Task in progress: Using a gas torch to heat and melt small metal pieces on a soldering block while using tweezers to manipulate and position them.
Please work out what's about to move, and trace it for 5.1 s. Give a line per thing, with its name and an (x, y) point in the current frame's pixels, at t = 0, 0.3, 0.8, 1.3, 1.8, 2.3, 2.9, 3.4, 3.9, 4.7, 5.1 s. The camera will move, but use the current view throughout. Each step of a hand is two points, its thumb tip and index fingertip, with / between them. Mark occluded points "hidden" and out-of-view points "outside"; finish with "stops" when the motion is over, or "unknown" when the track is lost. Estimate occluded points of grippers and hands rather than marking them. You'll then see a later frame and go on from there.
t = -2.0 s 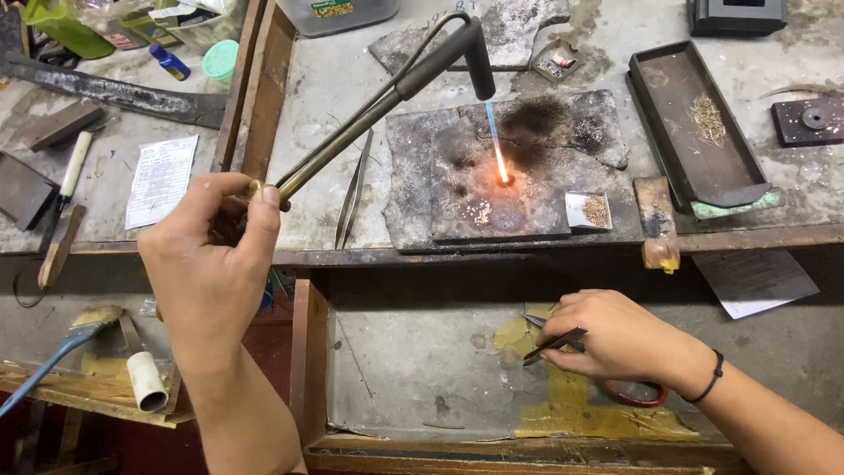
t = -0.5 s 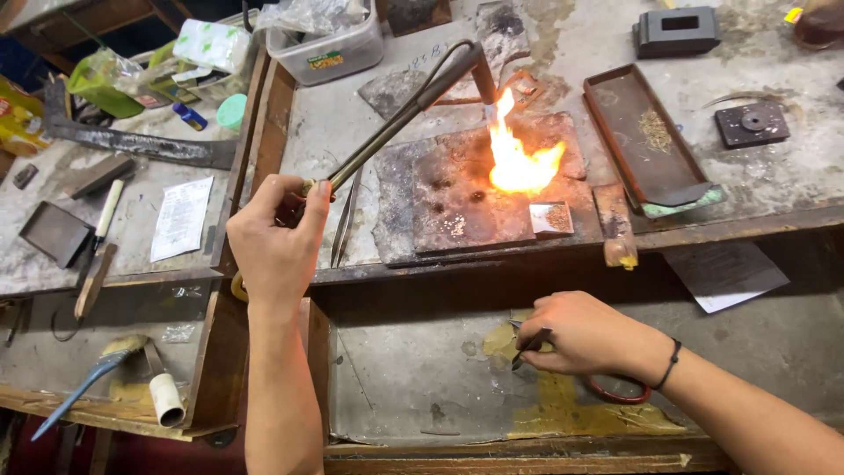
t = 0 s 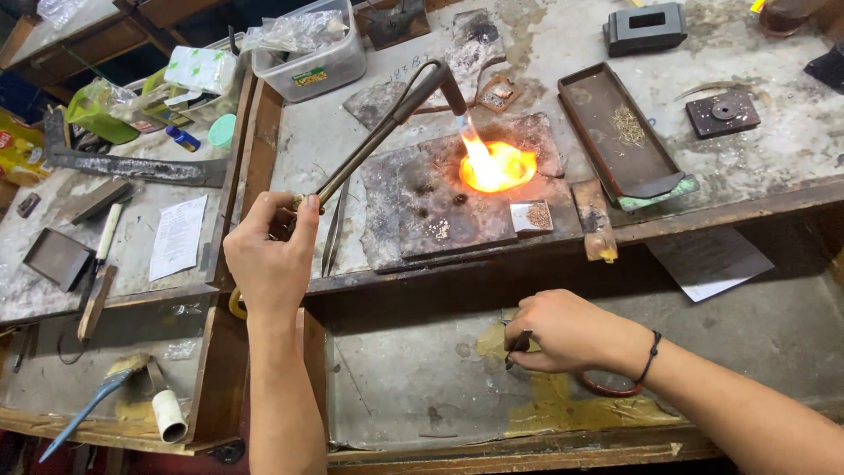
gas torch: (373, 140) (363, 134) (354, 133) (346, 138) (345, 141) (345, 144) (351, 147) (357, 146) (353, 145) (363, 150) (362, 146)
metal tweezers: (520, 343) (522, 343) (522, 340) (521, 343) (523, 346) (521, 347) (524, 341) (526, 334) stops
left hand: (311, 196)/(304, 209) (303, 191)/(297, 205) (296, 195)/(292, 210) (290, 196)/(288, 211) (291, 197)/(288, 212) (290, 199)/(288, 209) (292, 200)/(291, 212) (299, 201)/(296, 212) (296, 199)/(292, 210) (305, 200)/(300, 210) (306, 199)/(300, 209)
right hand: (514, 354)/(522, 352) (516, 356)/(523, 353) (513, 357)/(515, 353) (513, 358)/(516, 355) (514, 360)/(517, 354) (513, 361)/(514, 357) (515, 358)/(516, 353) (514, 347)/(517, 344) (514, 344)/(512, 336) stops

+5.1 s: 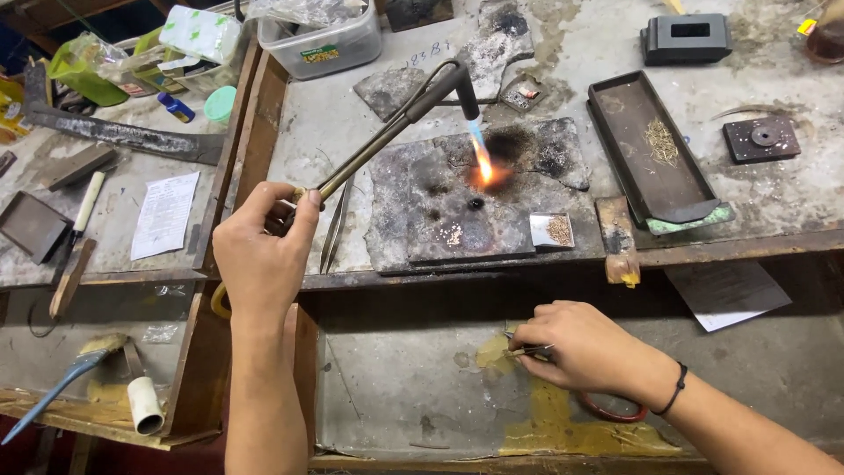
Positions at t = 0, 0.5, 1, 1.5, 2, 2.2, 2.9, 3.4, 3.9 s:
left hand: (312, 193)/(304, 204) (313, 193)/(306, 203) (322, 194)/(314, 201) stops

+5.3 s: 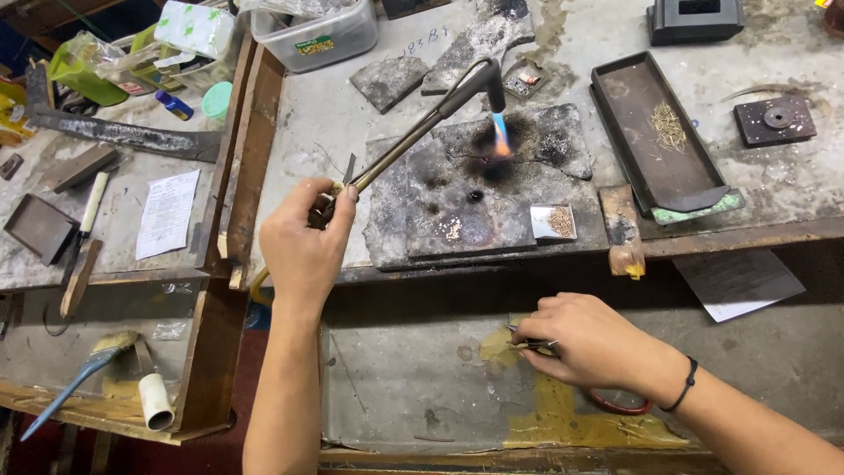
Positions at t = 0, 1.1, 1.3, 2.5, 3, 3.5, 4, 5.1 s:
gas torch: (410, 137) (268, 140) (259, 141) (272, 143) stops
left hand: (349, 188)/(341, 195) (219, 197)/(219, 219) (211, 200)/(214, 215) (223, 196)/(222, 217) stops

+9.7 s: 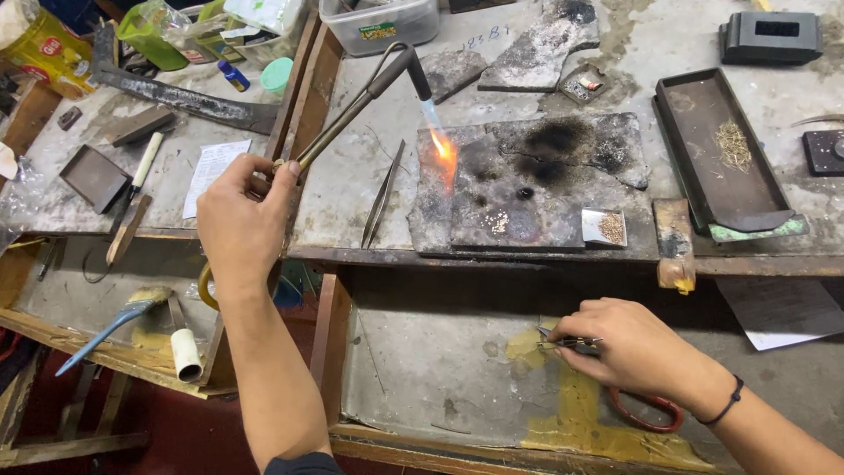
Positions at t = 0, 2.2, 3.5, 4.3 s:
metal tweezers: (578, 343) (695, 437) (606, 393) (599, 379)
left hand: (292, 163)/(284, 183) (297, 168)/(289, 175) (295, 170)/(290, 186) (285, 182)/(283, 199)
right hand: (559, 354)/(555, 345) (742, 466)/(723, 463) (583, 378)/(569, 378) (579, 376)/(567, 372)

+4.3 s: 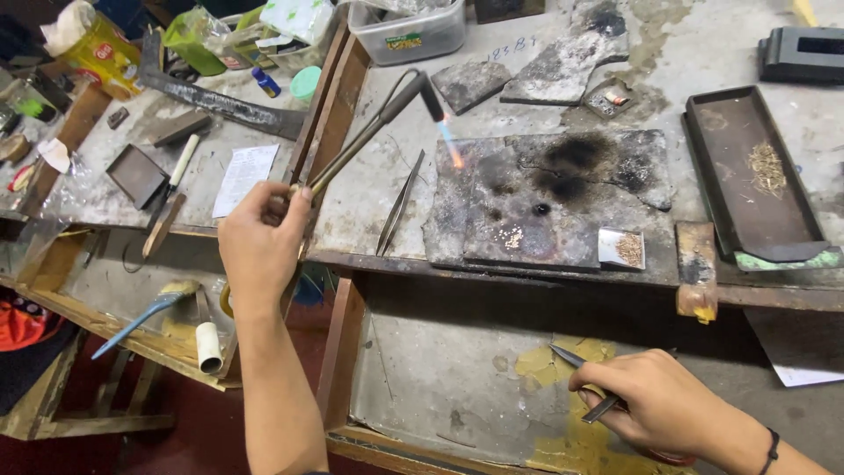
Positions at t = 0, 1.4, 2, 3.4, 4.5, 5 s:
gas torch: (357, 140) (360, 153) (401, 164) (409, 222) (427, 246) (411, 239)
metal tweezers: (609, 401) (615, 385) (612, 376) (690, 377) hidden (804, 291)
left hand: (304, 191)/(302, 207) (301, 210)/(299, 216) (337, 221)/(322, 219) (328, 260)/(324, 251) (339, 278)/(328, 265) (325, 279)/(315, 263)
right hand: (589, 397)/(577, 392) (599, 398)/(587, 380) (599, 386)/(582, 371) (700, 381)/(648, 357) unknown

